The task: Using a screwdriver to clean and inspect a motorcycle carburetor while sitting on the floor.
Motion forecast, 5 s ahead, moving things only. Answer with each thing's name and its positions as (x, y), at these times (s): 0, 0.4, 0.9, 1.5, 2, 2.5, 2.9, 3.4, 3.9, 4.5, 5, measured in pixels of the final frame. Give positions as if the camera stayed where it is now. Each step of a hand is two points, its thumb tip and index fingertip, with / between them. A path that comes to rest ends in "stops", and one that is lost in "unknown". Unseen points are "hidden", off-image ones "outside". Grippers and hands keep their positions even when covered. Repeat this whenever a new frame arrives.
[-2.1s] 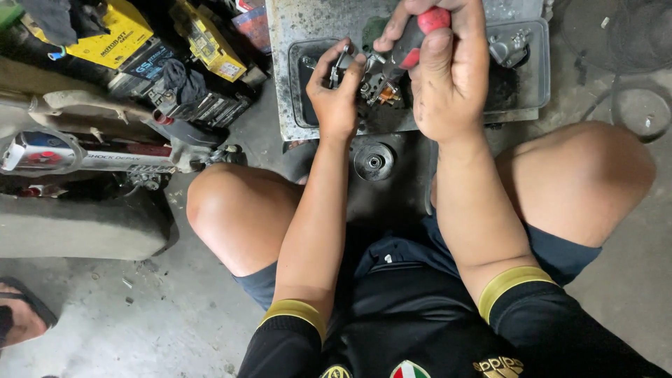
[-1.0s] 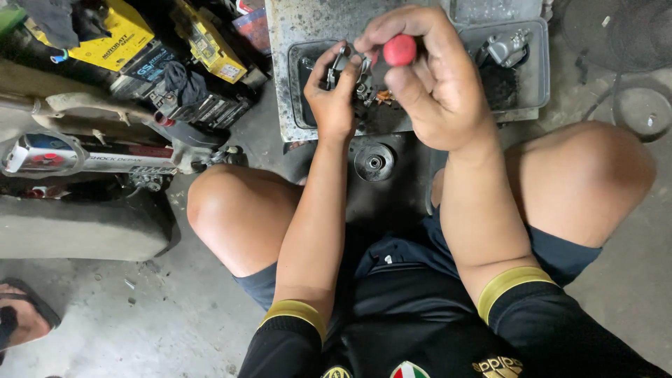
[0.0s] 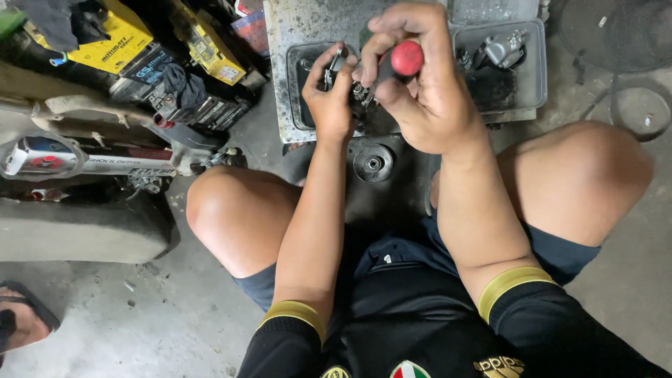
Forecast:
right hand: (373, 90)/(380, 23) (368, 91)/(408, 39) (391, 62)/(373, 28) (371, 84)/(395, 36) (366, 93)/(388, 44) (375, 77)/(392, 37) (400, 58)/(392, 31) (408, 55)/(384, 29) (408, 62)/(389, 39) (381, 83)/(411, 33) (375, 81)/(413, 30)

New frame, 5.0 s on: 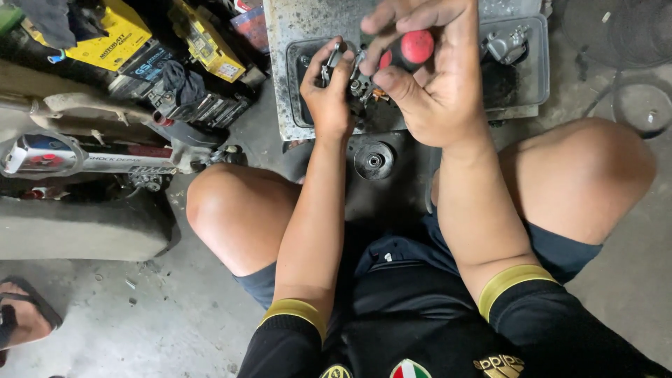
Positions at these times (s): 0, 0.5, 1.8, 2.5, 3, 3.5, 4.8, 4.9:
red and black screwdriver: (395, 61) (393, 63) (385, 71) (381, 74) (392, 61) stops
right hand: (373, 78)/(411, 25) (373, 86)/(409, 28) (411, 74)/(384, 44) (400, 77)/(375, 46) (378, 80)/(407, 27) (376, 76)/(398, 32) (371, 85)/(406, 21) (375, 83)/(394, 22)

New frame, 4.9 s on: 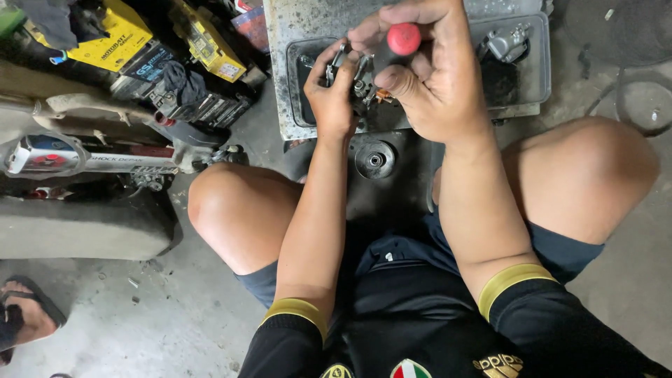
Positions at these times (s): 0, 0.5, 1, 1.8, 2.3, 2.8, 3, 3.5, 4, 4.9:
right hand: (375, 81)/(394, 19) (384, 60)/(368, 24) (393, 51)/(377, 16) (357, 80)/(359, 43) (354, 85)/(366, 42) (362, 82)/(375, 21) (386, 52)/(372, 20) (396, 49)/(373, 21) (389, 52)/(369, 17) (393, 40)/(373, 5)

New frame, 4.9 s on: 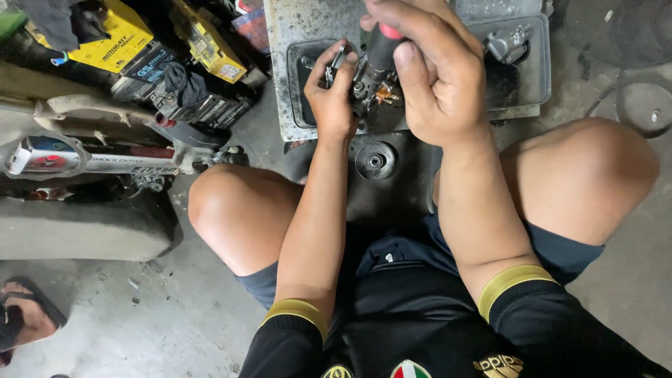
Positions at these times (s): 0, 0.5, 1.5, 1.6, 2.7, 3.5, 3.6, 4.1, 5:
right hand: (394, 42)/(375, 8) (377, 56)/(375, 25) (368, 61)/(373, 20) (366, 74)/(375, 27) (364, 74)/(378, 31) (361, 74)/(377, 30) (405, 58)/(375, 22) (406, 59)/(375, 21) (396, 64)/(366, 20)

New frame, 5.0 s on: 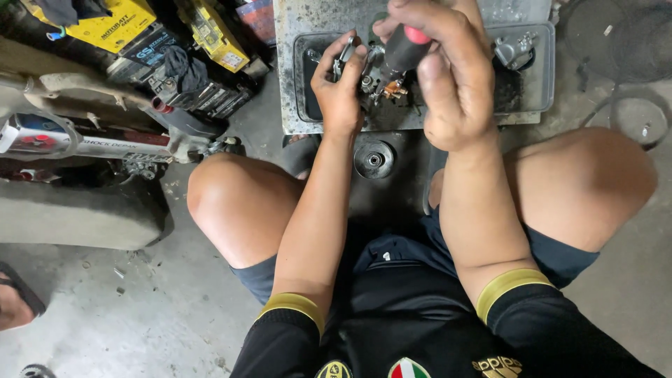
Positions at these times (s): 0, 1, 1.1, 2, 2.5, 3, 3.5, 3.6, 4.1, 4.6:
red and black screwdriver: (398, 58) (394, 56) (396, 55) (391, 57) (389, 49) (394, 46) (396, 50) (400, 48) (397, 38) (402, 31)
right hand: (426, 57)/(398, 11) (387, 59)/(384, 29) (376, 71)/(388, 30) (400, 63)/(398, 15) (390, 54)/(394, 22) (379, 54)/(399, 21) (382, 67)/(400, 18) (385, 64)/(407, 18) (376, 49)/outside (386, 43)/outside

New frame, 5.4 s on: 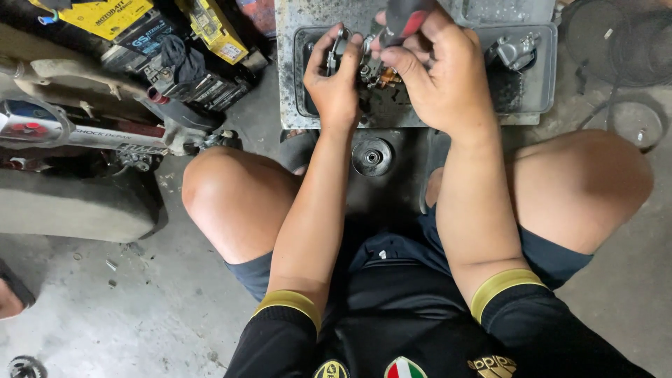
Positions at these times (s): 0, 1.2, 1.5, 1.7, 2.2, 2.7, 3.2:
red and black screwdriver: (397, 26) (421, 42) (420, 40) (422, 43) hidden hidden hidden
metal carburetor with orange floats: (366, 61) (350, 64) (351, 62) (356, 62) (361, 58) stops
left hand: (357, 44)/(343, 29) (304, 41)/(338, 21) (305, 41)/(342, 20) (309, 40)/(347, 19) (317, 40)/(353, 22) stops
right hand: (382, 56)/(388, 22) (414, 65)/(424, 67) (416, 57)/(432, 45) (393, 45)/outside (383, 91)/(392, 24) (383, 92)/(390, 25) (378, 90)/(392, 24)

